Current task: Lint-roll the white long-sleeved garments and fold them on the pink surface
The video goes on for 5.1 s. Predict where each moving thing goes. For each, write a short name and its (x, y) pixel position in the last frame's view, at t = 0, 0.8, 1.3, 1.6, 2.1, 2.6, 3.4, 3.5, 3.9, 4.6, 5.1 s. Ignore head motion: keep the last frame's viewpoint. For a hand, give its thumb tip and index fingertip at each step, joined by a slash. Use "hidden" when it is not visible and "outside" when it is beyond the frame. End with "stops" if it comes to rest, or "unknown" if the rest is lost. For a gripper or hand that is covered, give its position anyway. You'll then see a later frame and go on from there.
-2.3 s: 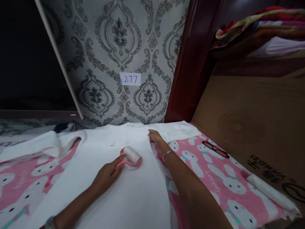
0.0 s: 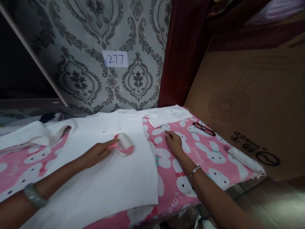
pink-handled lint roller: (122, 143) (138, 150) (127, 171) (154, 161) (149, 156) (143, 151) (125, 167) (123, 170) (128, 150) (140, 145) (117, 142)
left hand: (114, 146)/(119, 138) (128, 155)/(134, 146) (118, 171)/(126, 158) (143, 167)/(149, 156) unknown
right hand: (168, 134)/(164, 132) (169, 135)/(165, 132) (169, 135)/(165, 132) (170, 135)/(166, 132) (170, 136)/(166, 132) (170, 136)/(167, 132) (124, 174)/(133, 154) (120, 182)/(132, 156) (131, 164)/(132, 145) (151, 148)/(144, 142) (128, 145)/(120, 141)

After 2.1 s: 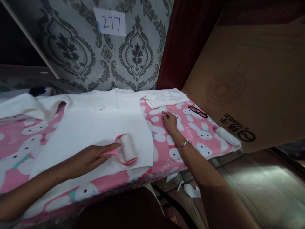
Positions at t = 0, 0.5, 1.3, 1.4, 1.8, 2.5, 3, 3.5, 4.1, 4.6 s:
pink-handled lint roller: (145, 130) (139, 125) (123, 138) (121, 141) (125, 124) (137, 122) (114, 118) (141, 131) (153, 147) (109, 127)
right hand: (165, 115)/(161, 113) (165, 115)/(162, 113) (122, 142)/(130, 129) (118, 149)/(129, 131) (129, 135)/(129, 120) (147, 124)/(140, 119) (125, 121)/(117, 117) (154, 131)/(144, 127) (165, 149)/(157, 146) (117, 126)/(114, 121)

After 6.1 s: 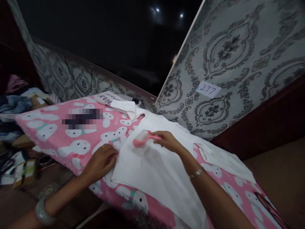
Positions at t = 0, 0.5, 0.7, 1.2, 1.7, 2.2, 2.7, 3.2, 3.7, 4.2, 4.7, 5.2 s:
pink-handled lint roller: (143, 137) (126, 148) (123, 144) (129, 167) (160, 147) (144, 124) (160, 137) (137, 123) (186, 160) (179, 154) (199, 187) (171, 165)
left hand: (117, 156)/(119, 157) (101, 143)/(103, 142) (94, 142)/(96, 137) (95, 141)/(98, 138) (123, 167)/(129, 153) (118, 162)/(125, 155) (119, 161)/(125, 154) (118, 160)/(123, 155) (121, 159)/(124, 154) (122, 159)/(124, 155) stops
right hand: (154, 142)/(149, 136) (138, 151)/(130, 145) (136, 148)/(129, 140) (142, 171)/(133, 163) (170, 152)/(166, 145) (152, 129)/(148, 124) (168, 142)/(164, 135) (145, 127)/(142, 121) (199, 167)/(191, 159) (192, 162)/(184, 151) (220, 197)/(205, 188) (185, 171)/(176, 160)

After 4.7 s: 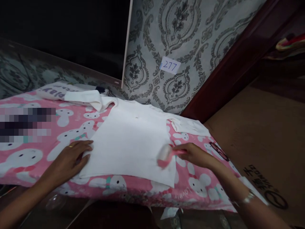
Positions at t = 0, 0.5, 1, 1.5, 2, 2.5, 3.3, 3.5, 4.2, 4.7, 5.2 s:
pink-handled lint roller: (168, 155) (143, 146) (173, 159) (99, 157) (129, 139) (96, 124) (178, 142) (157, 124) (170, 132) (128, 116) (114, 100)
left hand: (90, 156)/(92, 150) (90, 156)/(92, 151) (89, 157)/(91, 152) (40, 140)/(44, 139) (63, 144)/(68, 142) (84, 156)/(87, 154) (104, 132)/(106, 129) (121, 127)/(120, 117) (119, 129)/(118, 120) (108, 124)/(109, 119) (108, 124)/(107, 121)
right hand: (182, 156)/(172, 154) (154, 146)/(147, 140) (188, 163)/(179, 155) (112, 155)/(102, 152) (140, 140)/(135, 134) (108, 126)/(105, 119) (189, 147)/(183, 139) (165, 128)/(162, 122) (180, 137)/(176, 131) (136, 119)/(133, 114) (120, 105)/(118, 101)

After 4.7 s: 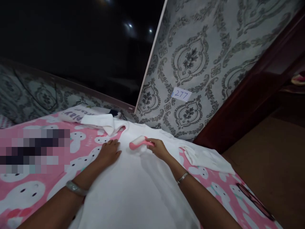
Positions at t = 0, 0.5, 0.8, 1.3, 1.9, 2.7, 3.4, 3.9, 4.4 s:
pink-handled lint roller: (140, 142) (128, 124) (136, 138) (130, 127) (129, 128) (186, 154) (178, 157) (166, 147) (156, 139)
white long-sleeved top: (139, 173) (139, 173) (139, 173) (139, 173) (139, 173) (139, 173) (148, 167) (142, 165) (142, 165)
left hand: (119, 151)/(119, 144) (118, 151)/(118, 146) (118, 151)/(119, 146) (116, 150)/(117, 145) (111, 146)/(110, 146) (147, 145)/(150, 145) (148, 127)/(148, 121) (131, 145)/(129, 137) (128, 143)/(127, 137)
right hand: (148, 147)/(145, 140) (133, 130)/(131, 125) (143, 140)/(140, 135) (136, 132)/(136, 127) (135, 135)/(137, 130) (191, 165)/(191, 160) (184, 167)/(183, 161) unknown

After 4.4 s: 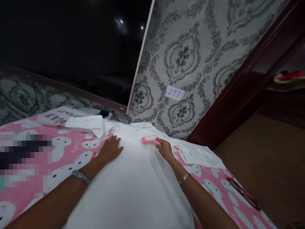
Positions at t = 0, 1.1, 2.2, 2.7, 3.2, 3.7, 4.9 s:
pink-handled lint roller: (151, 140) (130, 133) (157, 140) (169, 151) (164, 157) (209, 210) (146, 166)
left hand: (121, 147)/(120, 140) (112, 145)/(114, 141) (114, 143)/(114, 139) (115, 142)/(115, 139) (122, 148)/(118, 144) (119, 161)/(118, 151) (103, 183)/(104, 168)
right hand: (157, 145)/(155, 139) (135, 137)/(134, 132) (164, 145)/(161, 139) (178, 159)/(174, 150) (173, 163)/(169, 153) (227, 220)/(210, 205) (157, 175)/(153, 161)

